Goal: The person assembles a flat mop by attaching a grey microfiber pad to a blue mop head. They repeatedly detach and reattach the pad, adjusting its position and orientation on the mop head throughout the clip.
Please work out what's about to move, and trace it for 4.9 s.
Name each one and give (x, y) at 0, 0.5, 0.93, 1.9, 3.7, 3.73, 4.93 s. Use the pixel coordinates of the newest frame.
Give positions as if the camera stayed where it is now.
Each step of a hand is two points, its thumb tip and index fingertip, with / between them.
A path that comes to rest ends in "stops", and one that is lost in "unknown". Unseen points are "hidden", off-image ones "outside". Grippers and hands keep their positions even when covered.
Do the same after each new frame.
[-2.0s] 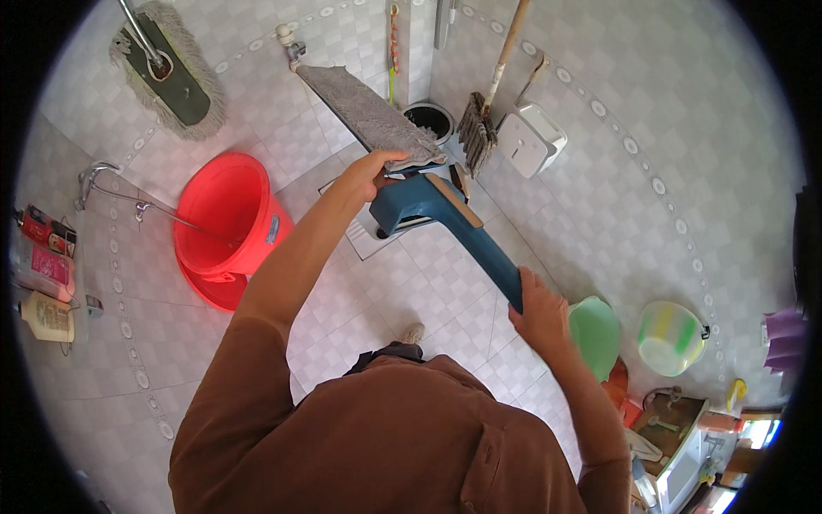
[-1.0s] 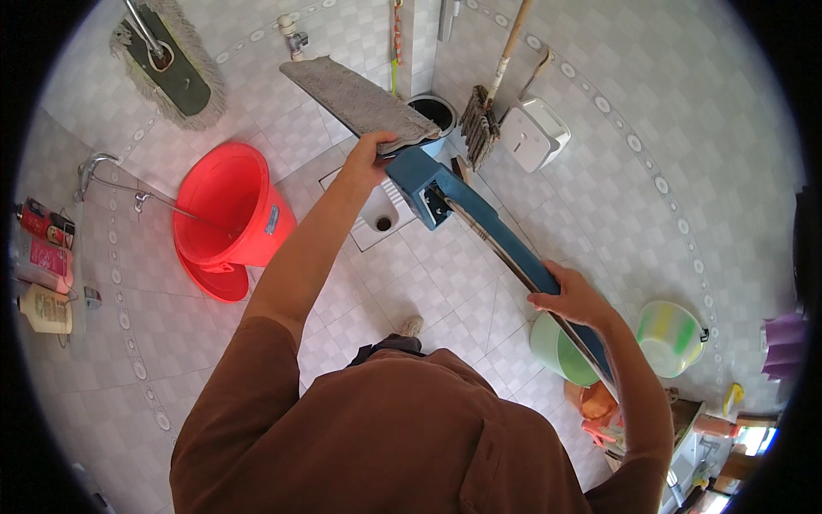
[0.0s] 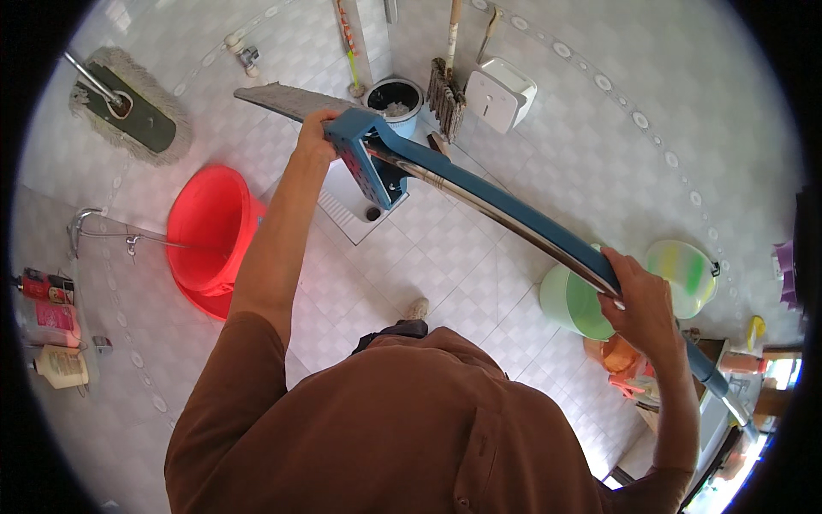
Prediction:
blue flat mop with grey pad: (383, 139) (391, 138) (395, 131) (383, 115) (442, 209) (441, 210) (433, 227)
left hand: (334, 113)/(341, 114) (333, 108)/(345, 107) (325, 98)/(343, 98) (339, 92)/(345, 98) (392, 159)/(398, 132) (394, 161)/(398, 132) (410, 176)/(403, 148)
right hand: (605, 299)/(606, 253) (620, 285)/(622, 262) (649, 258)/(651, 232) (727, 180)/(717, 151) (463, 289)/(489, 228) (457, 279)/(484, 219) (436, 270)/(456, 224)

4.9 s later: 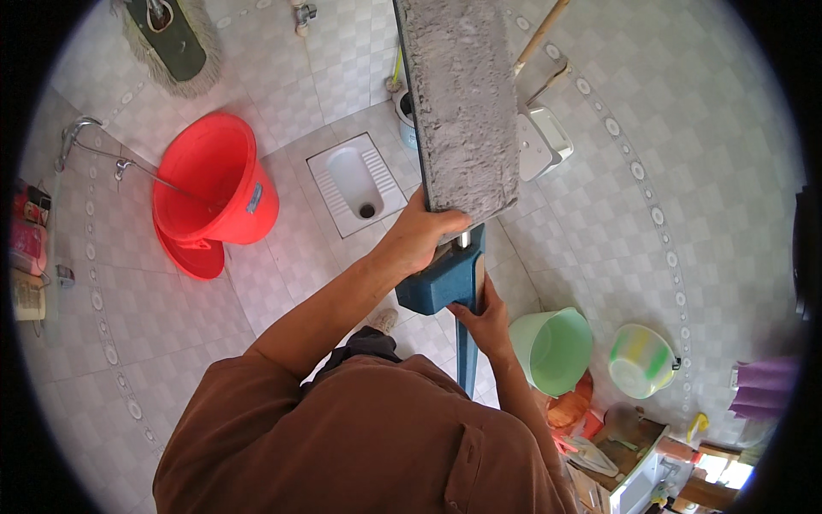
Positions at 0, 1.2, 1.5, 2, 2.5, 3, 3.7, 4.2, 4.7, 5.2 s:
blue flat mop with grey pad: (462, 267) (471, 270) (468, 267) (476, 266) (485, 260) (490, 270) (502, 295) (494, 289) (483, 273) (454, 270)
left hand: (467, 218)/(461, 182) (480, 213)/(475, 177) (462, 206)/(463, 181) (471, 202)/(472, 180) (488, 204)/(491, 173) (492, 206)/(488, 175) (488, 250)/(504, 206) (491, 227)/(492, 192) (485, 212)/(480, 187) (459, 209)/(449, 189)
right hand: (447, 306)/(476, 266) (450, 318)/(491, 299) (457, 333)/(478, 300) (490, 328)/(453, 312) (508, 314)/(456, 301) (495, 334)/(464, 320) (489, 341)/(468, 315) (454, 316)/(470, 294) (459, 305)/(464, 294) (445, 334)/(465, 307)

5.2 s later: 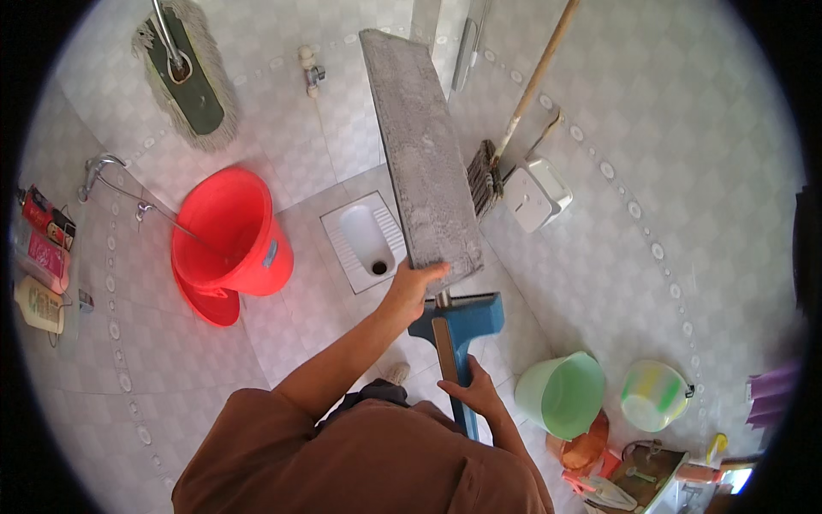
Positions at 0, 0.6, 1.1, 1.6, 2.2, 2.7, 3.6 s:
blue flat mop with grey pad: (447, 321) (457, 311) (455, 305) (458, 302) (449, 305) (434, 311) (439, 321)
left hand: (447, 265)/(440, 247) (444, 267)/(444, 244) (449, 266)/(445, 238) (447, 270)/(448, 242) (428, 263)/(440, 253) (432, 277)/(427, 273) (438, 251)/(435, 248)
right hand: (440, 381)/(461, 356) (476, 371)/(465, 374) (454, 378)/(469, 356) (460, 376)/(476, 349) (459, 380)/(471, 357) (459, 381)/(453, 382) (449, 390)/(456, 379)

